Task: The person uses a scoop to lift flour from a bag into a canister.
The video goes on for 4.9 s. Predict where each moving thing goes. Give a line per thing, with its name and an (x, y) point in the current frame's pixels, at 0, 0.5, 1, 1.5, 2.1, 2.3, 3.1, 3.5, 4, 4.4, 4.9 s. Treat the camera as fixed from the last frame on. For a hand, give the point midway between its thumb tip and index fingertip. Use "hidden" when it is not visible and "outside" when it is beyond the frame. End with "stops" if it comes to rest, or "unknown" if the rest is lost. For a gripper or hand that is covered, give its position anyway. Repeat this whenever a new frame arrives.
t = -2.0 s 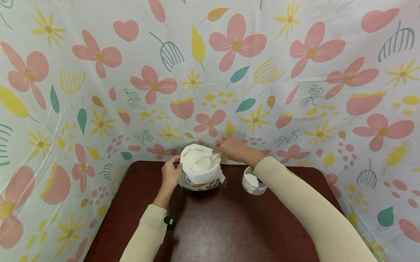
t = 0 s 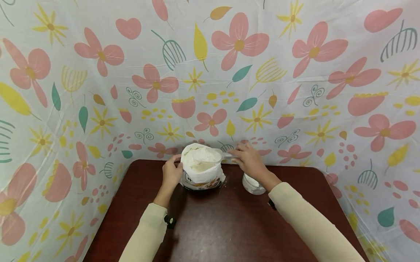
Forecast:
clear plastic scoop: (215, 156) (216, 156) (219, 156) (229, 158) (247, 164) (253, 166) (267, 173) (271, 174) stops
right hand: (236, 156) (237, 158) (240, 159) (253, 163) (272, 170) (278, 173) (291, 178) (294, 177) (294, 175) (293, 173) (291, 171)

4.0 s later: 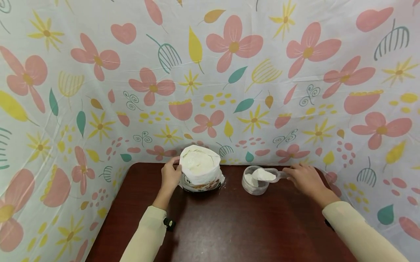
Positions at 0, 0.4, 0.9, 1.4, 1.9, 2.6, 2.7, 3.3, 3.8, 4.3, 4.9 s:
right hand: (292, 174) (291, 173) (290, 170) (288, 169) (286, 167) (287, 164) (287, 164) (287, 165) (288, 169) (290, 174) (290, 183)

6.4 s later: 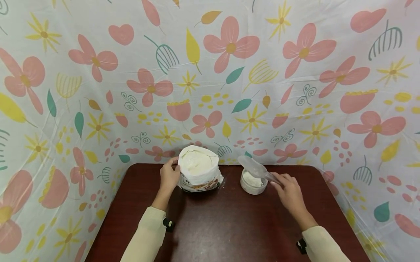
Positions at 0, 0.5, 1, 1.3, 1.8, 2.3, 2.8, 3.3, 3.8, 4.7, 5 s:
clear plastic scoop: (257, 169) (247, 159) (237, 154) (232, 152) (220, 151) (216, 151) (214, 152) (212, 154) (211, 156) (209, 160) (207, 161)
right hand: (278, 178) (271, 166) (261, 156) (255, 151) (243, 146) (237, 144) (233, 141) (228, 145) (227, 152) (223, 157) (222, 158)

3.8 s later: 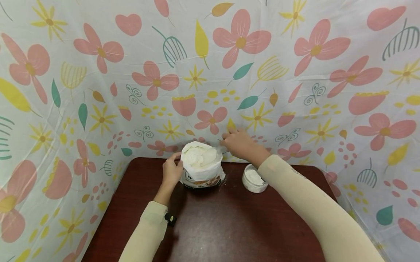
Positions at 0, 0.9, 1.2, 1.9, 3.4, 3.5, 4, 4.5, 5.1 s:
clear plastic scoop: (215, 154) (212, 157) (211, 158) (208, 160) (214, 154) (214, 154) (215, 154) (218, 154) (232, 156)
right hand: (231, 150) (227, 155) (226, 156) (222, 158) (234, 154) (234, 155) (236, 157) (239, 158) (256, 161)

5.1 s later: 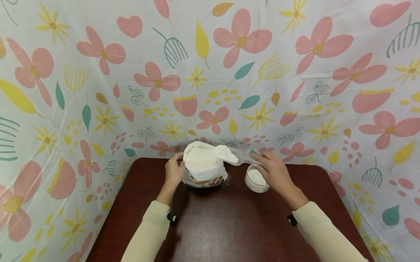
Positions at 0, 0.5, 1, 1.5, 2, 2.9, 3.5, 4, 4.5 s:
clear plastic scoop: (234, 156) (253, 159) (272, 164) (277, 171) (279, 173) (279, 173) (278, 172) (278, 169) (276, 168)
right hand: (258, 161) (279, 166) (298, 172) (301, 177) (300, 175) (299, 171) (295, 165) (294, 162) (293, 158)

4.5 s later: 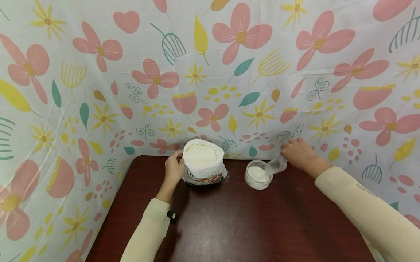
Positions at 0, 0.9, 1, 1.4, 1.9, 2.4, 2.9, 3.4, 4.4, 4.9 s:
clear plastic scoop: (276, 166) (277, 166) (277, 166) (276, 169) (273, 172) (272, 172) (267, 166) (259, 160) (235, 153) (227, 149)
right hand: (293, 156) (298, 163) (299, 166) (299, 173) (296, 181) (293, 182) (291, 174) (283, 168) (259, 154) (251, 144)

